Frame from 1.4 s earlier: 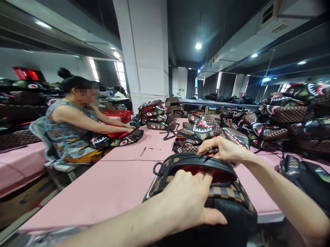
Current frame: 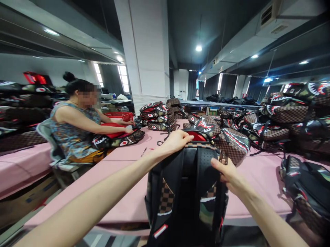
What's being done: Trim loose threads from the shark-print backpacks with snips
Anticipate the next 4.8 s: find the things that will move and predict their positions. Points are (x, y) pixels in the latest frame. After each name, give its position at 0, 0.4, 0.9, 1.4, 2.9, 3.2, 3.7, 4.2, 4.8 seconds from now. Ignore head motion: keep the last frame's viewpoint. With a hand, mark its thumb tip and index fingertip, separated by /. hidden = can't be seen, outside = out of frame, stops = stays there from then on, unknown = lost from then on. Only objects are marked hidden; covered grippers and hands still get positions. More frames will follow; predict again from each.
shark-print backpack with black straps: (188, 192) (186, 190) (189, 198) (191, 224) (177, 224) (180, 223) (180, 225) (179, 225) (177, 227)
small thread snips: (223, 159) (218, 160) (223, 167) (235, 150) (200, 208) (203, 209) (203, 210) (201, 224) (214, 216)
left hand: (194, 135)/(187, 145) (151, 162)/(149, 178) (188, 189)/(191, 180) (175, 153)/(187, 154) (191, 223)/(191, 223) (194, 227)/(192, 234) (195, 229)/(194, 232) (192, 224)/(194, 233) (159, 214)/(162, 217)
right hand: (210, 161)/(208, 167) (205, 164)/(209, 168) (209, 169)/(214, 173) (219, 148)/(214, 150) (194, 207)/(198, 218) (196, 208)/(200, 218) (196, 208)/(201, 219) (205, 226)/(204, 223) (207, 220)/(208, 210)

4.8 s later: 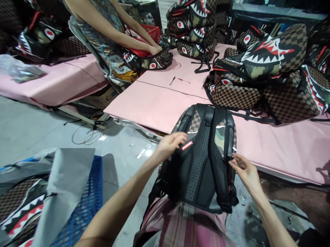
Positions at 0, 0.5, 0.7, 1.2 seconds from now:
small thread snips: (239, 163) (228, 162) stops
left hand: (186, 142)/(188, 145) (181, 174)/(195, 153) (182, 173)/(195, 153) (190, 151)/(191, 156)
right hand: (230, 162)/(232, 154) (219, 163)/(220, 163) (218, 162)/(220, 163) (218, 162)/(218, 161)

